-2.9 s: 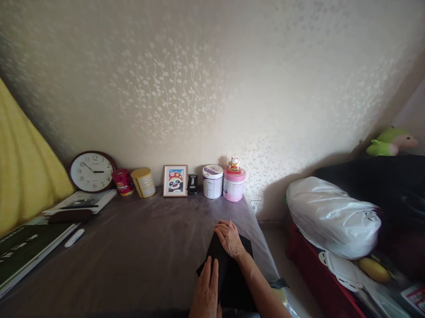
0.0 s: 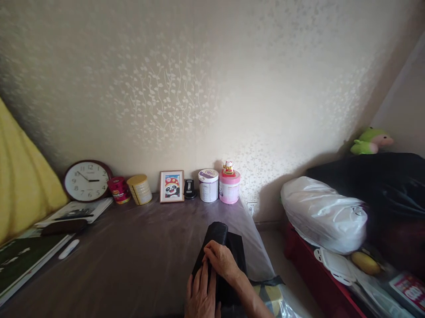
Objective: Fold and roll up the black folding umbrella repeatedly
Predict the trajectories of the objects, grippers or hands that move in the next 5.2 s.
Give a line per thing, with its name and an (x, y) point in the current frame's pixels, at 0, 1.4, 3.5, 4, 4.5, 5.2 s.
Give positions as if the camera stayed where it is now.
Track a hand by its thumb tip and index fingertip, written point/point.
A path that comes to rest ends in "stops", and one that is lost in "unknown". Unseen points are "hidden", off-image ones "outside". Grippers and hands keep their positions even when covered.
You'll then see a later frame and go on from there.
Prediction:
black folding umbrella: (216, 261) (216, 263) (226, 264) (225, 264) (223, 264) (221, 263)
left hand: (210, 302)/(213, 267) (198, 309)/(203, 260) (211, 304)/(202, 265) (211, 304)/(202, 265) unknown
right hand: (208, 248)/(204, 254) (233, 243)/(229, 237) (248, 244)/(244, 247) (243, 252)/(246, 249) (223, 231)/(222, 233) (210, 241)/(206, 244)

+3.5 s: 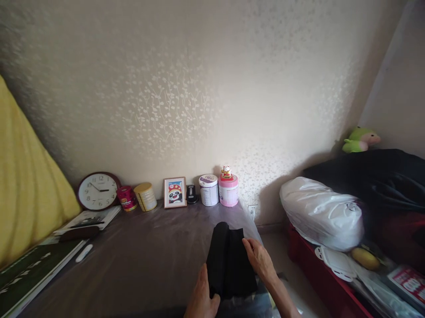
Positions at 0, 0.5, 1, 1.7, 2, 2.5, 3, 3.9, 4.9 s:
right hand: (245, 241)/(242, 244) (242, 249)/(245, 247) (222, 229)/(222, 232) (211, 240)/(207, 243) (211, 244)/(206, 247) (217, 223)/(214, 223) (216, 225)/(212, 227) (236, 242)/(236, 241) (208, 242)/(206, 248)

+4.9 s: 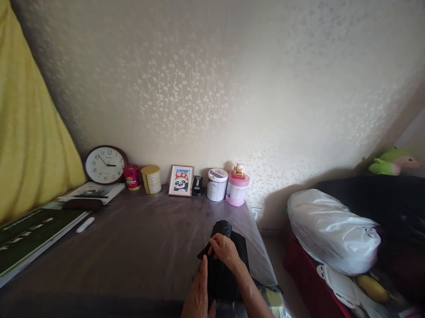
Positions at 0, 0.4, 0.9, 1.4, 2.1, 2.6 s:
left hand: (206, 302)/(206, 260) (213, 289)/(213, 269) (208, 305)/(213, 264) (208, 303)/(210, 260) (209, 297)/(210, 258) (208, 301)/(211, 259)
right hand: (213, 240)/(210, 246) (211, 243)/(208, 251) (212, 245)/(208, 249) (225, 223)/(221, 221) (243, 248)/(243, 247) (243, 248)/(241, 247)

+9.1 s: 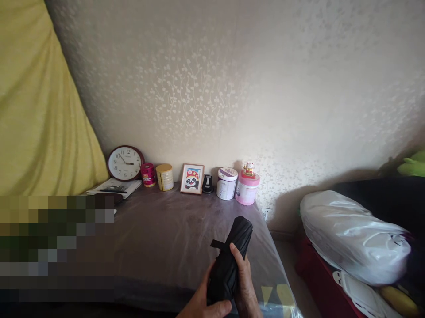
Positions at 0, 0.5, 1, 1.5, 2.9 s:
left hand: (228, 306)/(221, 258) (212, 297)/(214, 253) (210, 297)/(220, 259) (208, 297)/(222, 265) (195, 310)/(212, 269)
right hand: (233, 246)/(230, 243) (231, 253)/(238, 241) (231, 260)/(229, 259) (225, 253)/(223, 259) (246, 257)/(242, 254)

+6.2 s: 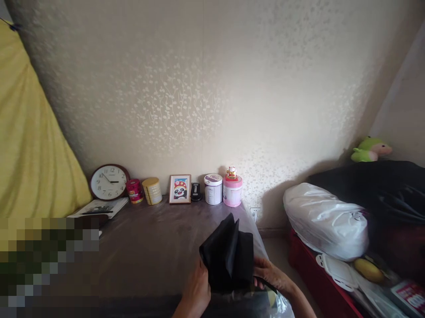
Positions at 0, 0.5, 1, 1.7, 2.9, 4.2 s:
black folding umbrella: (227, 254) (232, 261) (231, 262) (230, 262) (230, 260) (228, 257)
left hand: (206, 287)/(210, 256) (209, 290)/(207, 255) (210, 294)/(207, 258) (211, 303)/(213, 271) (210, 282)/(222, 259) (212, 304)/(220, 259)
right hand: (248, 270)/(248, 275) (259, 241)/(255, 242) (234, 235)/(234, 231) (218, 238)/(215, 234) (228, 223)/(226, 224) (242, 250)/(244, 243)

